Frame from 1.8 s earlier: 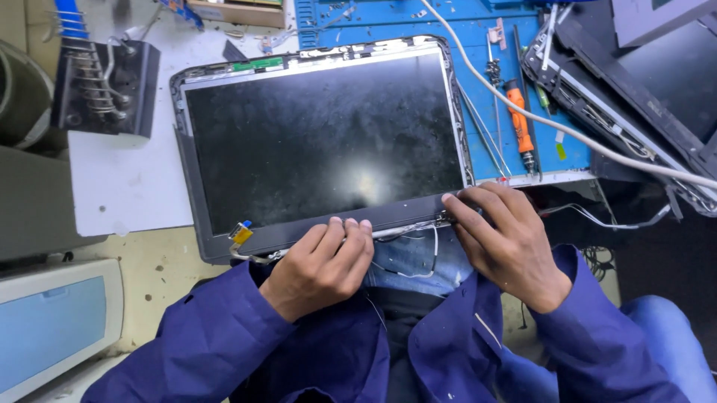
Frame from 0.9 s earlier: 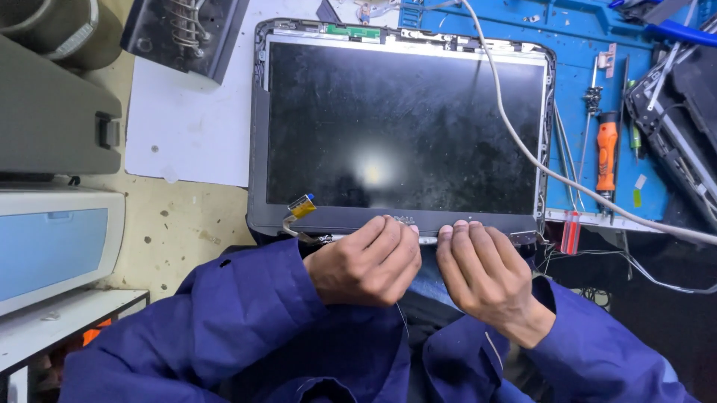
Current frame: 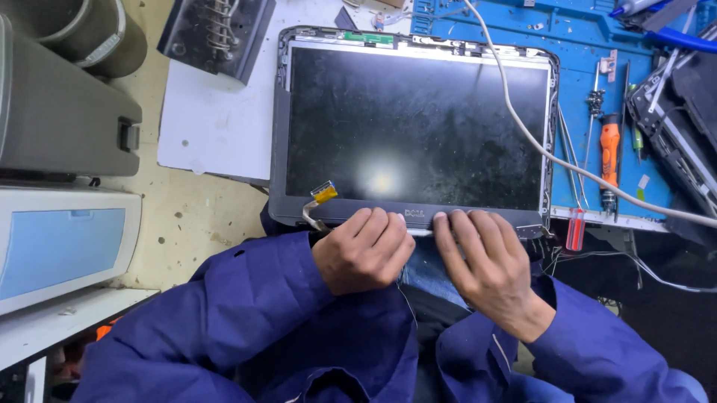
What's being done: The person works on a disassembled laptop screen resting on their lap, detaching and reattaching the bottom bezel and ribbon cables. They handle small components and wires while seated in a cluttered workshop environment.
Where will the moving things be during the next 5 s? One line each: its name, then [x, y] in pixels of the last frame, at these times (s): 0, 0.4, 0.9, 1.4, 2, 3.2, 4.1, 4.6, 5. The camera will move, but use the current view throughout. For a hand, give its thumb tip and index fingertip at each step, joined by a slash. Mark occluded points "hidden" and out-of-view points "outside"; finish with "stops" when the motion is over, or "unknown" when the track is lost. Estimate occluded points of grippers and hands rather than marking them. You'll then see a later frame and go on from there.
Dell laptop screen assembly with black bezel: [414, 134] [417, 133] [412, 134] [415, 131] [408, 141] [402, 157] [381, 160] stops
left hand: [406, 224]/[404, 227] [421, 246]/[419, 237] [425, 235]/[425, 227] [425, 235]/[423, 232] [418, 222]/[423, 223] [383, 220]/[398, 222] [294, 215]/[294, 219] [308, 225]/[304, 225] [309, 234]/[296, 224]
right hand: [445, 228]/[445, 220] [426, 234]/[428, 229] [438, 235]/[439, 228] [439, 228]/[438, 228] [452, 218]/[447, 226] [427, 242]/[430, 220] [448, 208]/[441, 218] [447, 211]/[446, 217] [444, 218]/[446, 218]

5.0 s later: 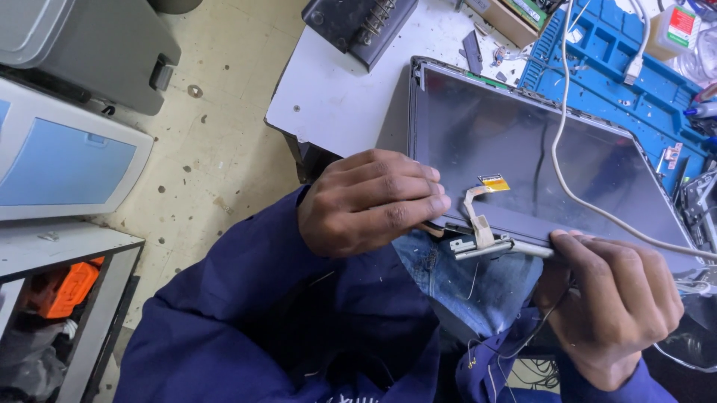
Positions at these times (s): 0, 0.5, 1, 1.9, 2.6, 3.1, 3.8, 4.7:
Dell laptop screen assembly with black bezel: [538, 166] [525, 167] [518, 173] [509, 170] [506, 174] [506, 179] [493, 178] [518, 181]
left hand: [439, 216]/[446, 202] [432, 211]/[434, 206] [413, 164]/[415, 172] [409, 158]/[409, 164] [408, 168]/[403, 176] [410, 171]/[404, 181] [398, 236]/[385, 250] [423, 240]/[421, 239]
right hand: [561, 238]/[554, 238] [567, 245]/[559, 245] [556, 259]/[554, 255] [547, 280]/[550, 261] [546, 283]/[553, 265] [535, 279]/[539, 270] [526, 277]/[531, 269] [538, 261]/[534, 263]

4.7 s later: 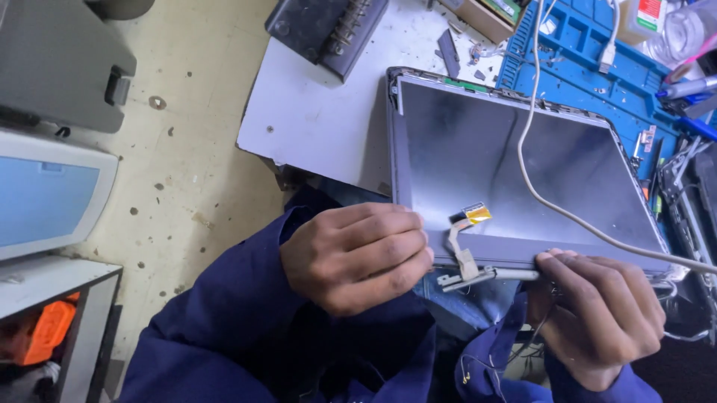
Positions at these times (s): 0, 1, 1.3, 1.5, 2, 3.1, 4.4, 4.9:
Dell laptop screen assembly with black bezel: [518, 177] [511, 153] [512, 145] [506, 141] [509, 127] [611, 163] [562, 168] [565, 169]
left hand: [430, 254]/[427, 253] [434, 292]/[439, 221] [476, 248]/[476, 201] [470, 240]/[464, 206] [470, 239]/[479, 204] [507, 219]/[532, 219] [680, 219]/[646, 232] [667, 228]/[646, 233]
right hand: [542, 255]/[538, 258] [556, 295]/[567, 284] [616, 252]/[617, 245] [616, 251]/[615, 243] [609, 249]/[605, 239] [656, 268]/[645, 255] [672, 244]/[701, 256] [671, 267]/[694, 258]

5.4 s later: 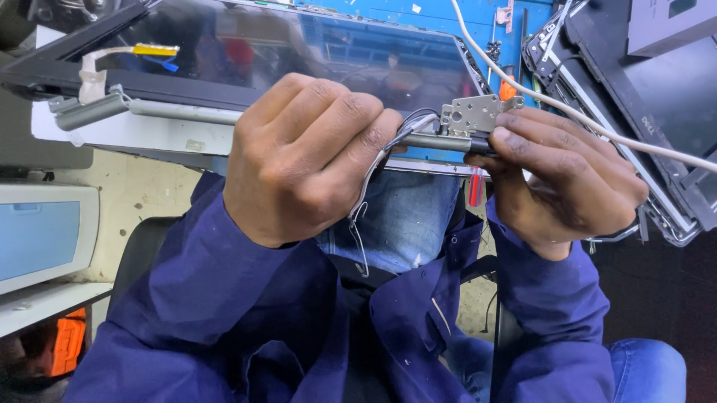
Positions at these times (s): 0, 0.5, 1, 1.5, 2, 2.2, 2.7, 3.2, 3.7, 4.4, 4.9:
Dell laptop screen assembly with black bezel: [280, 65] [298, 66] [316, 93] [319, 93] [320, 97] [321, 98] [317, 98] [312, 112] [336, 112] [334, 107] [345, 99]
left hand: [380, 104]/[388, 121] [396, 115]/[394, 119] [273, 164]/[310, 150] [342, 159]/[358, 155] [289, 175]/[326, 147] [307, 164]/[331, 159] [342, 169]/[350, 177] [354, 193]/[361, 187] [339, 194]/[350, 198] [366, 201]/[367, 209] [394, 271]/[394, 269]
right hand: [486, 136]/[501, 138] [489, 135]/[501, 144] [472, 189]/[480, 191] [471, 191]/[480, 196] [473, 192]/[476, 194] [473, 193]/[476, 195] [476, 186]/[484, 198] [397, 199]/[395, 202] [401, 216]/[419, 205] [394, 218]/[410, 207] [399, 201]/[401, 203]

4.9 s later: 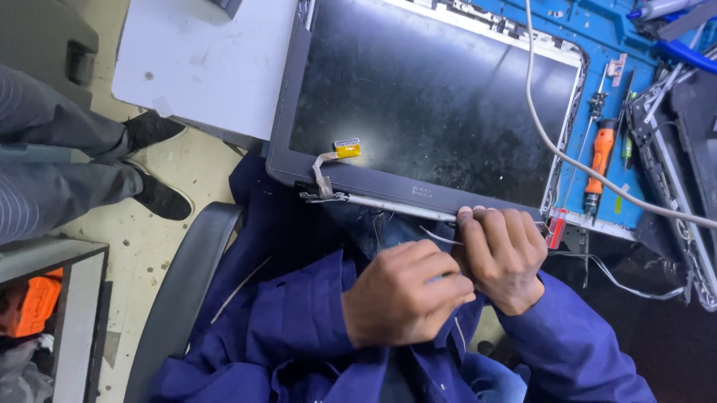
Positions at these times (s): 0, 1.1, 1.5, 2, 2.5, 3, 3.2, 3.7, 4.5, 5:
Dell laptop screen assembly with black bezel: [431, 103] [425, 106] [424, 105] [426, 109] [420, 114] [412, 107] [412, 108] [419, 115] [431, 122] [435, 122]
left hand: [464, 288]/[461, 286] [414, 203]/[400, 232] [418, 210]/[407, 228] [422, 212]/[414, 226] [403, 212]/[397, 231] [397, 202]/[386, 233] [396, 203]/[388, 236] [401, 208]/[395, 236] [416, 219]/[417, 216] [423, 226]/[428, 216]
right hand: [466, 216]/[464, 219] [422, 213]/[417, 207] [413, 212]/[419, 207] [413, 218]/[417, 213] [421, 207]/[417, 209] [450, 230]/[456, 208] [461, 228]/[453, 209] [453, 232]/[457, 212] [421, 219]/[421, 220] [422, 217]/[421, 227]

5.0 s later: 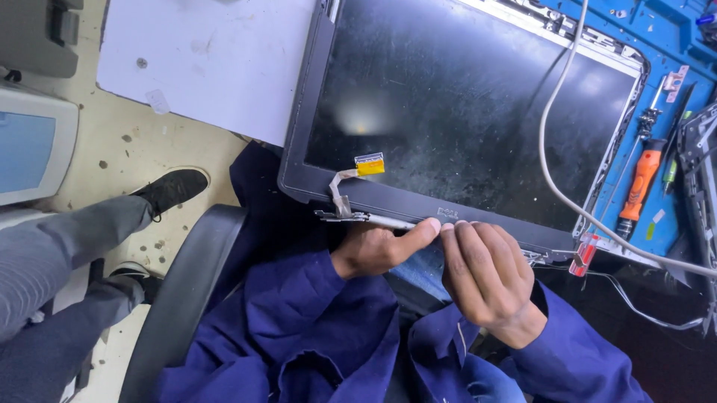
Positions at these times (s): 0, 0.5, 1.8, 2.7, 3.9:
left hand: [438, 226]/[445, 216] [438, 224]/[436, 219] [436, 228]/[434, 225] [439, 227]/[432, 255] [438, 225]/[439, 225]
right hand: [447, 225]/[444, 235] [452, 230]/[446, 232] [452, 234]/[447, 227] [459, 242]/[452, 223] [454, 232]/[447, 223]

